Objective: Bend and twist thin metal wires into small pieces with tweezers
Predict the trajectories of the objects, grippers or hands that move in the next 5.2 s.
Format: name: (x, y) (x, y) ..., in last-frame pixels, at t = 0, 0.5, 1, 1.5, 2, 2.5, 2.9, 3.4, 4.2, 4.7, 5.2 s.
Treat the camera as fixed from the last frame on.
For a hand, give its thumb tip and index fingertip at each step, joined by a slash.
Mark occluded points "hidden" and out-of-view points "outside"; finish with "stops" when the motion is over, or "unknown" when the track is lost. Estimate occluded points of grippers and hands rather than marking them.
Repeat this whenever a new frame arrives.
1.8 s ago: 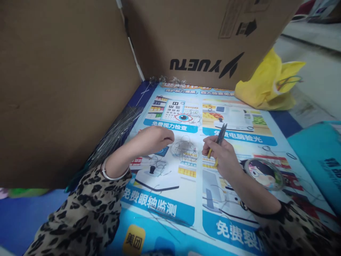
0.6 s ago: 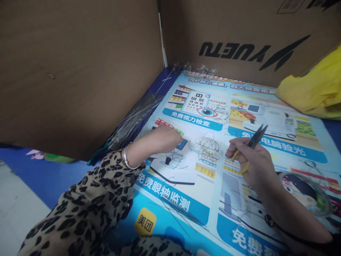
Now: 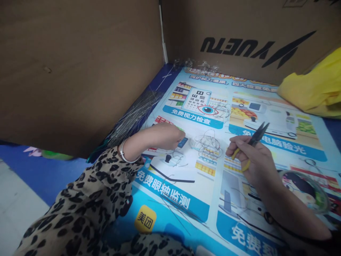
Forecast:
yellow-handled needle-nose pliers: (252, 143) (249, 147) (243, 156) (241, 157) (242, 159) (220, 175) (220, 175) (222, 174) (220, 171) stops
short thin wire piece: (188, 139) (196, 141) (218, 156) (220, 151) (216, 136) (212, 140) (213, 141) stops
left hand: (174, 141)/(174, 143) (191, 138)/(193, 139) (222, 159)/(215, 159) (221, 148)/(223, 158) (211, 135)/(214, 136) (208, 136)/(206, 136) (209, 138)/(209, 138) (211, 142)/(216, 139) (208, 145)/(216, 141) (207, 146)/(218, 144) (206, 147)/(217, 146)
right hand: (237, 140)/(233, 141) (231, 144)/(230, 145) (223, 156)/(219, 150) (224, 156)/(223, 157) (235, 152)/(217, 153) (211, 169)/(207, 191) (212, 168)/(210, 188) (213, 166)/(210, 185) (210, 167)/(209, 185) stops

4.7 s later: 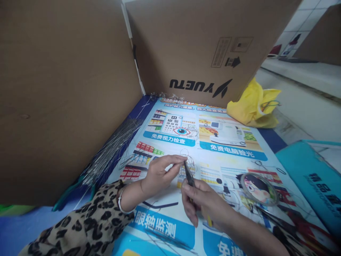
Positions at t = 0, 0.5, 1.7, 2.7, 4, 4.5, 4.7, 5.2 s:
yellow-handled needle-nose pliers: (192, 186) (193, 186) (195, 186) (200, 181) (192, 187) stops
short thin wire piece: (185, 161) (185, 161) (180, 164) (184, 158) (182, 163) (182, 165) (181, 164) (179, 168)
left hand: (180, 165)/(186, 162) (179, 166)/(186, 163) (183, 163)/(179, 161) (180, 157)/(182, 161) (182, 161)/(186, 162) (183, 165)/(187, 166) (182, 163)/(185, 166) (181, 164)/(179, 172)
right hand: (184, 184)/(187, 202) (184, 185)/(188, 204) (182, 187)/(179, 192) (190, 184)/(187, 190) (183, 187)/(183, 197) (182, 189)/(183, 196) (182, 188)/(184, 196) (180, 192)/(180, 199)

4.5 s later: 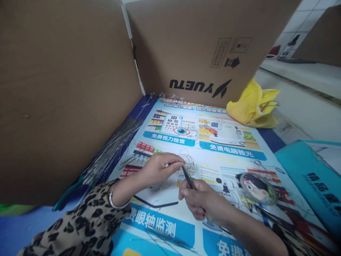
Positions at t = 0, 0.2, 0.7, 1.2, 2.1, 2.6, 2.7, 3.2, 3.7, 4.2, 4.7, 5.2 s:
yellow-handled needle-nose pliers: (193, 188) (192, 187) (192, 188) (202, 185) (208, 164) (208, 164) (208, 164) (206, 159) stops
short thin wire piece: (182, 165) (181, 164) (179, 167) (179, 163) (194, 155) (192, 154) (193, 153) (186, 153) stops
left hand: (183, 165)/(187, 165) (181, 163)/(184, 165) (180, 163)/(179, 171) (179, 160)/(177, 169) (191, 156)/(188, 161) (190, 154)/(184, 157) (191, 155)/(186, 158) (180, 153)/(185, 146) (187, 159)/(188, 158) (185, 158)/(189, 158) (184, 158)/(187, 156) (185, 157)/(184, 154)
right hand: (182, 188)/(183, 195) (182, 187)/(184, 196) (180, 191)/(180, 199) (195, 187)/(202, 193) (204, 165)/(207, 167) (203, 165)/(206, 168) (203, 165)/(207, 168) (207, 160)/(208, 161) (205, 161)/(206, 160) (206, 161)/(206, 161) stops

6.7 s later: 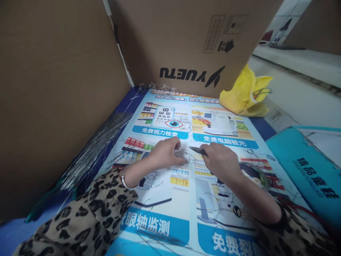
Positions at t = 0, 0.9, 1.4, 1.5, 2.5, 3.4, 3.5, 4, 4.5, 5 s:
left hand: (186, 162)/(179, 150) (181, 158)/(179, 147) (181, 154)/(182, 154) (181, 155)/(182, 154) (181, 154)/(185, 156) (179, 156)/(185, 157) (179, 156)/(185, 155) (179, 155)/(186, 150) (179, 154)/(184, 147) (175, 154)/(180, 145)

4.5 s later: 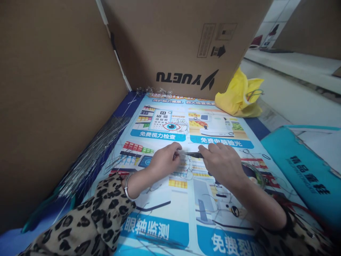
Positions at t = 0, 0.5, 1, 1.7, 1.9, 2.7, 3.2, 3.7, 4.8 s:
left hand: (177, 156)/(181, 150) (173, 157)/(178, 148) (176, 157)/(178, 155) (176, 156)/(183, 157) (176, 157)/(182, 157) (176, 159)/(183, 159) (176, 160)/(183, 159) (176, 160)/(181, 152) (177, 160)/(183, 160)

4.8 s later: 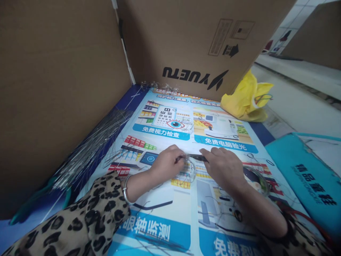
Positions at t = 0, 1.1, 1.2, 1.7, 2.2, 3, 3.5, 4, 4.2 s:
yellow-handled needle-nose pliers: (204, 159) (204, 158) (203, 158) (200, 158) (199, 156) (197, 151) stops
left hand: (181, 159)/(187, 159) (180, 156)/(185, 159) (180, 156)/(185, 159) (180, 155)/(183, 161) (180, 153)/(183, 158) (180, 151)/(182, 156) stops
right hand: (208, 158)/(202, 151) (208, 156)/(203, 151) (207, 156)/(201, 150) (204, 155)/(199, 149) (204, 153)/(199, 147) (203, 148)/(199, 142) (205, 149)/(200, 143) stops

